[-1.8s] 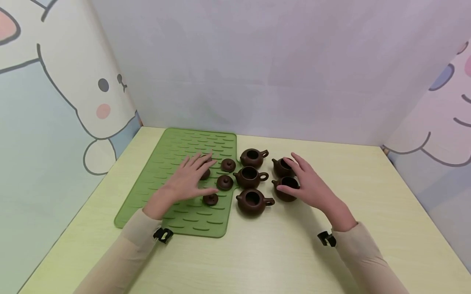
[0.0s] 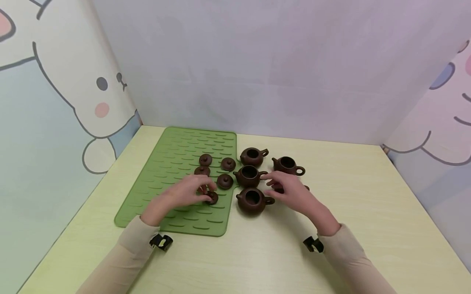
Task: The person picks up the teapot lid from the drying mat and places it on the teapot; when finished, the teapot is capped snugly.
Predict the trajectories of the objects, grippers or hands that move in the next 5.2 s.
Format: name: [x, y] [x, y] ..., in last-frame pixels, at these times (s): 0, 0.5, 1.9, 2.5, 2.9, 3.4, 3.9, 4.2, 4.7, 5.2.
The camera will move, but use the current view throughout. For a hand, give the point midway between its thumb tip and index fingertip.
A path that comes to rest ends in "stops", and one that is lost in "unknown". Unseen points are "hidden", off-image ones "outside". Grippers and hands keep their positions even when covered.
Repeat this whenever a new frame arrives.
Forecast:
small brown clay teapot lid: [211, 198] [211, 198] [215, 194] [223, 193] [228, 193] [234, 194] [240, 194] [243, 194] [249, 196] [253, 197]
left hand: [213, 197] [210, 197] [214, 194] [223, 192] [227, 192] [234, 192] [239, 192] [243, 193] [249, 194] [252, 195]
right hand: [264, 188] [263, 194] [265, 202] stops

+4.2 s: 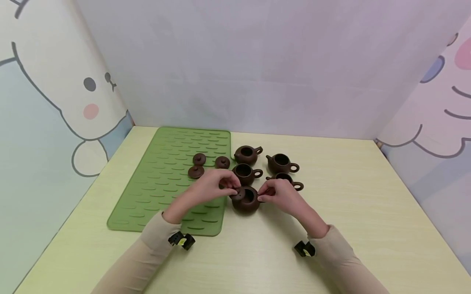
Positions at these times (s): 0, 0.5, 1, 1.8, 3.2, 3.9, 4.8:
small brown clay teapot lid: [238, 194] [243, 195] [247, 195] stops
left hand: [238, 192] [243, 193] [247, 194] [248, 195] [232, 183] [226, 178] [221, 177]
right hand: [259, 200] [259, 199] [259, 199] [259, 199] [271, 194] [283, 188] [295, 183]

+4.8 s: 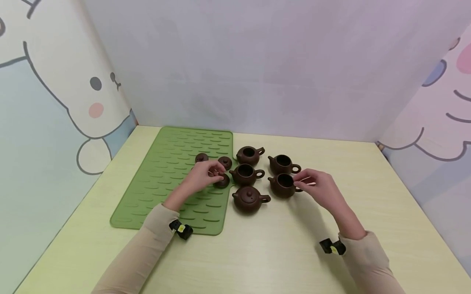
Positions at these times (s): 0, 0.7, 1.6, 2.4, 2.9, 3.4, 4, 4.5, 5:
small brown clay teapot lid: [222, 181] [222, 181] [222, 180] [221, 173] [224, 168] [236, 167] [251, 167] [264, 169] [277, 175]
left hand: [223, 177] [222, 179] [222, 178] [220, 171] [223, 165] [234, 164] [250, 164] [265, 167] [277, 173]

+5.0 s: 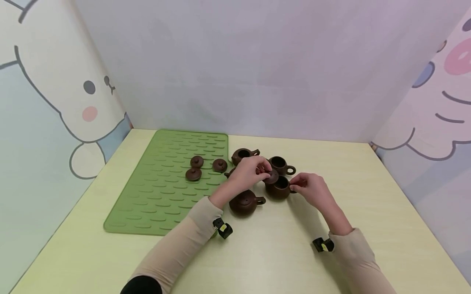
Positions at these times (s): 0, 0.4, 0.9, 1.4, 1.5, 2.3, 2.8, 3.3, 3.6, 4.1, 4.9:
small brown clay teapot lid: [271, 176] [277, 180] stops
left hand: [271, 174] [277, 177] [282, 178] [283, 180] [283, 180] [284, 180] [282, 178] [278, 173] [271, 168] [256, 164] [229, 162]
right hand: [292, 187] [292, 187] [292, 187] [292, 187] [292, 187] [292, 187] [292, 187] [294, 182] [294, 177] [287, 173] [271, 172]

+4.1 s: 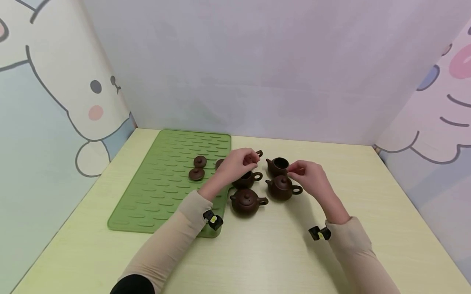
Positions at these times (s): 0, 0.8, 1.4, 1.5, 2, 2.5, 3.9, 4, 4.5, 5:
small brown clay teapot lid: [197, 174] [197, 174] [197, 174] [197, 174] [197, 174] [197, 174] [198, 173] [200, 173] [205, 171] [211, 169]
left hand: [259, 165] [232, 162] [218, 164] [216, 165] [207, 165] [199, 167] [196, 169] [197, 169] [203, 167] [210, 165]
right hand: [290, 174] [274, 172] [265, 173] [264, 173] [261, 175] stops

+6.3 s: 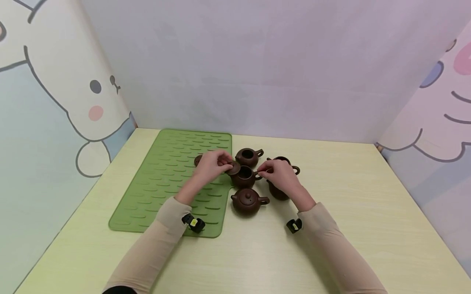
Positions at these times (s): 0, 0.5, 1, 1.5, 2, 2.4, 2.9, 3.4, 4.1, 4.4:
small brown clay teapot lid: [233, 168] [241, 170] stops
left hand: [232, 164] [241, 166] [245, 168] [247, 169] [241, 165] [233, 161] [228, 159] stops
right hand: [258, 174] [259, 174] [259, 174] [260, 174] [268, 167] [276, 164] [286, 162] [290, 164] stops

